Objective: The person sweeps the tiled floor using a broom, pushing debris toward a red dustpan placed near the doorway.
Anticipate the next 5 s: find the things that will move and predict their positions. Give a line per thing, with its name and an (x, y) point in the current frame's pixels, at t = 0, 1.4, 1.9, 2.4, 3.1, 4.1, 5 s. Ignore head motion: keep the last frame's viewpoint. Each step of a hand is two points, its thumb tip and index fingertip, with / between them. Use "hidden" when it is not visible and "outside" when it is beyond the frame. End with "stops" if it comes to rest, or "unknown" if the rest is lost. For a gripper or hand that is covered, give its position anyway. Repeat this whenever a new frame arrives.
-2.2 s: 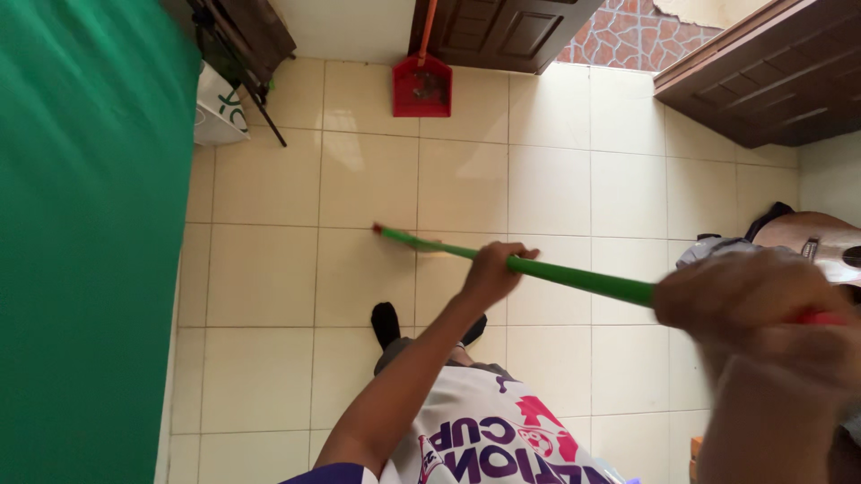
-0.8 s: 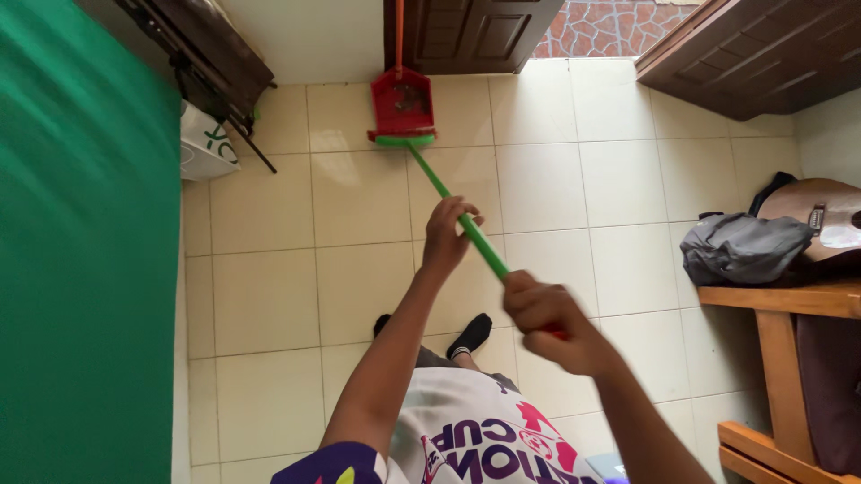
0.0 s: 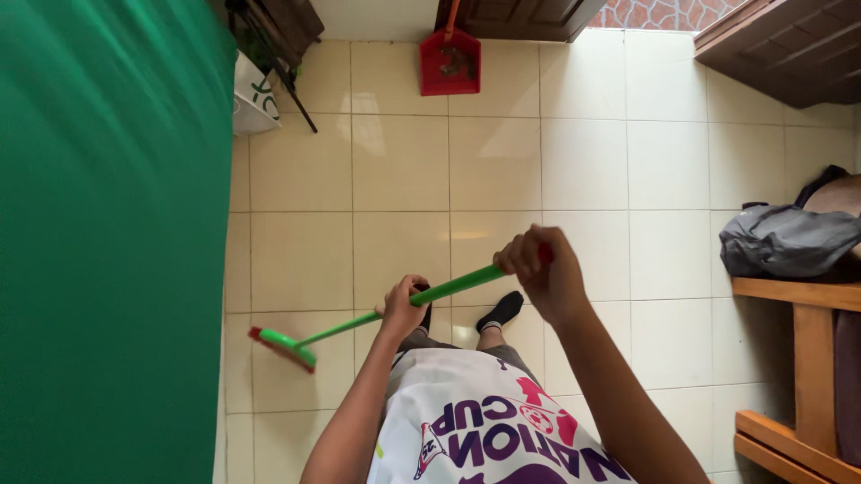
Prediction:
green broom with red bristles: (420, 297) (543, 239) (531, 256) (504, 226) (397, 307) (524, 298) outside
left hand: (431, 294)/(425, 282) (560, 233)/(532, 244) (539, 248)/(523, 257) (517, 214)/(493, 222) (397, 313)/(391, 316) (518, 276)/(514, 277) outside
right hand: (539, 225)/(544, 261) (692, 370)/(704, 391) (619, 367)/(626, 362) (569, 351)/(576, 356) (530, 253)/(539, 290) (599, 425)/(603, 443) outside

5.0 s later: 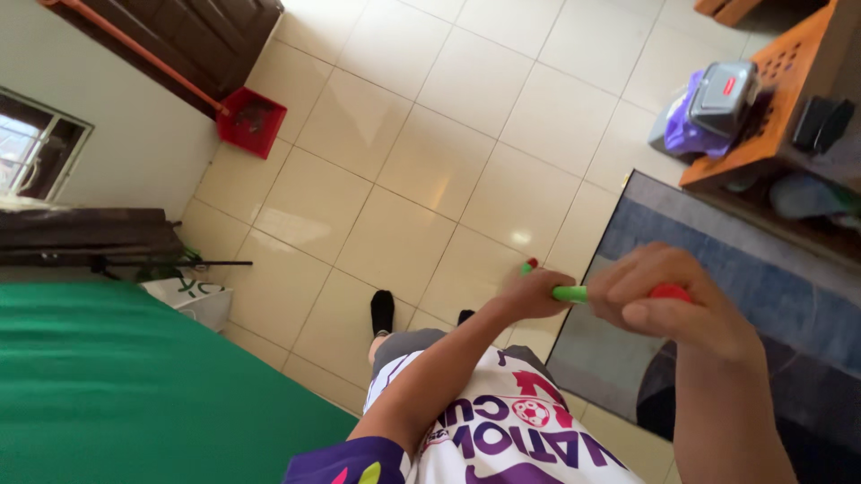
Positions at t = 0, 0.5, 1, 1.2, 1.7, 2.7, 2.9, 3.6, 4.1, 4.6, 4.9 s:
green broom with red bristles: (565, 293) (457, 262) (384, 247) (372, 236) (331, 183) (544, 311) (565, 342) (523, 279) (417, 230) (454, 210) (583, 273)
left hand: (573, 299)/(566, 297) (487, 269)/(468, 273) (419, 258)/(399, 261) (404, 245)/(387, 248) (351, 201)/(339, 179) (544, 352)/(558, 343) (566, 371)/(563, 363) (515, 297)/(512, 287) (417, 235)/(410, 232) (459, 222)/(437, 230) (575, 301)/(584, 298)
right hand: (642, 319)/(673, 316) (538, 328)/(542, 344) (453, 312)/(463, 318) (436, 287)/(446, 295) (372, 197)/(383, 214) (539, 321)/(556, 340) (578, 377)/(595, 392) (674, 376)/(664, 395) (492, 258)/(494, 278) (592, 217)/(590, 263) (652, 296)/(667, 311)

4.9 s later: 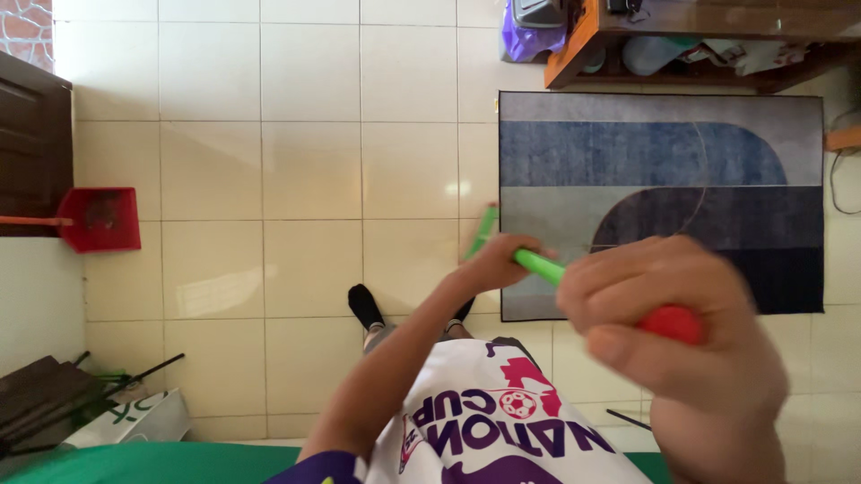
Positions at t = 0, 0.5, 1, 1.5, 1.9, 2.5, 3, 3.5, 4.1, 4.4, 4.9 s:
green broom with red bristles: (529, 259) (562, 262) (467, 246) (346, 242) (485, 238) (572, 231) (510, 220) (348, 230) (621, 223) (636, 204) (545, 187)
left hand: (534, 263)/(540, 257) (571, 259)/(558, 260) (470, 243)/(466, 233) (354, 221)/(347, 226) (492, 235)/(492, 230) (587, 234)/(571, 232) (517, 226)/(509, 220) (361, 212)/(354, 218) (644, 228)/(627, 227) (645, 205)/(632, 205) (537, 192)/(538, 183)
right hand: (604, 348)/(626, 349) (669, 366)/(696, 355) (630, 282)/(643, 289) (425, 259)/(449, 281) (716, 289)/(762, 316) (646, 319)/(674, 325) (745, 295)/(736, 306) (451, 241)/(468, 270) (860, 392)/outside (801, 319)/(822, 315) (796, 199)/(787, 220)

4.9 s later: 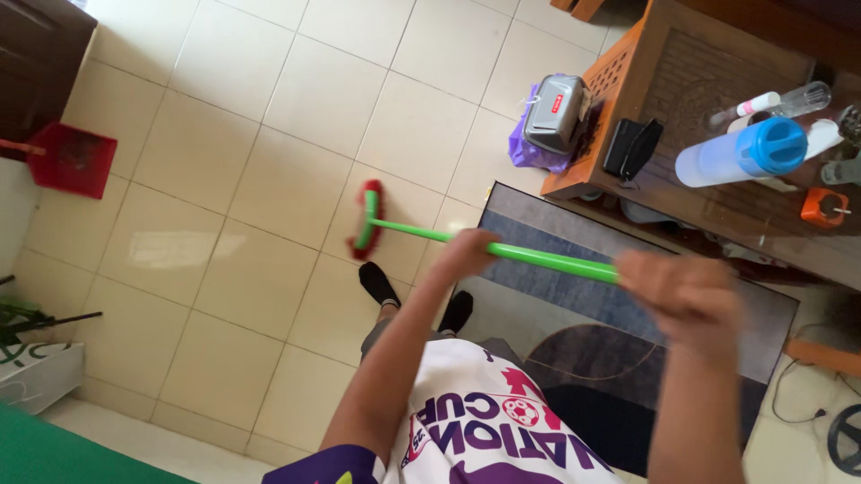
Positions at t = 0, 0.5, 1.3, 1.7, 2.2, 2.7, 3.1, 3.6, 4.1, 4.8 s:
green broom with red bristles: (499, 249) (421, 236) (477, 246) (363, 263) (268, 252) (364, 248) (432, 265) (332, 284) (271, 365) (265, 366)
left hand: (496, 257)/(499, 248) (439, 226)/(421, 239) (496, 242)/(492, 242) (402, 248)/(386, 257) (303, 231)/(296, 230) (418, 210)/(411, 231) (470, 247)/(470, 244) (358, 252)/(351, 260) (323, 308)/(312, 325) (300, 311)/(301, 310)
right hand: (693, 296)/(689, 317) (586, 275)/(603, 300) (649, 295)/(648, 318) (462, 314)/(465, 328) (325, 281)/(325, 302) (451, 276)/(496, 310) (467, 295)/(514, 306) (387, 350)/(407, 355) (306, 295)/(365, 331) (233, 352)/(268, 378)

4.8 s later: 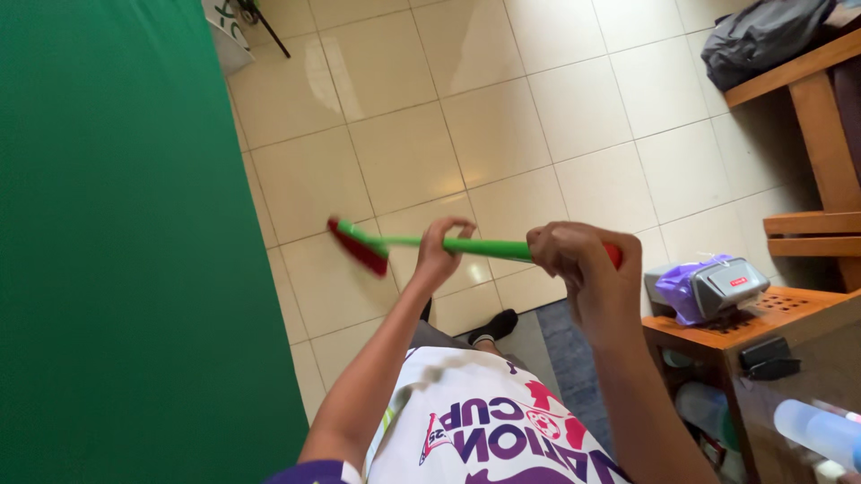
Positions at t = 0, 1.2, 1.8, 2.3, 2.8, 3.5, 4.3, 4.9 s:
green broom with red bristles: (456, 245) (506, 219) (571, 228) (531, 208) (679, 363) (622, 322) (683, 445) (648, 393)
left hand: (470, 230)/(469, 229) (516, 204)/(492, 219) (570, 235)/(554, 246) (537, 197)/(512, 211) (645, 370)/(643, 367) (603, 310)/(581, 306) (632, 445)/(636, 439) (611, 396)/(596, 385)
right hand: (565, 234)/(559, 276) (585, 255)/(594, 280) (754, 137)/(761, 205) (643, 251)/(647, 278) outside (760, 459)/(743, 477) outside outside

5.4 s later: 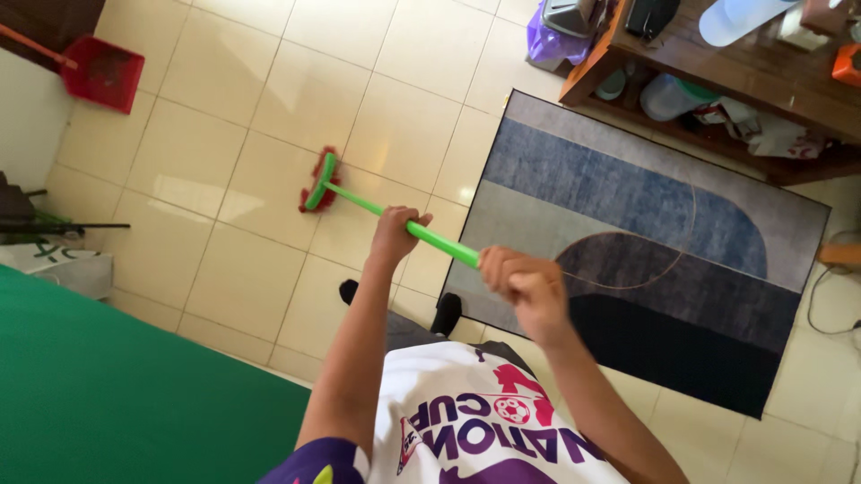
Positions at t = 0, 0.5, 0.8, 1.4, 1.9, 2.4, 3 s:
green broom with red bristles: (417, 230) (542, 262) (512, 258) (383, 212) (433, 235) (389, 235) (399, 207)
left hand: (432, 216)/(413, 229) (556, 272)/(554, 270) (529, 272)/(530, 271) (406, 210)/(387, 218) (454, 250)/(458, 248) (415, 241)/(412, 239) (431, 199)/(420, 209)
right hand: (518, 279)/(523, 298) (638, 306)/(654, 328) (614, 319)/(617, 341) (463, 250)/(466, 265) (508, 245)/(536, 288) (461, 282)/(477, 297) (538, 232)/(549, 279)

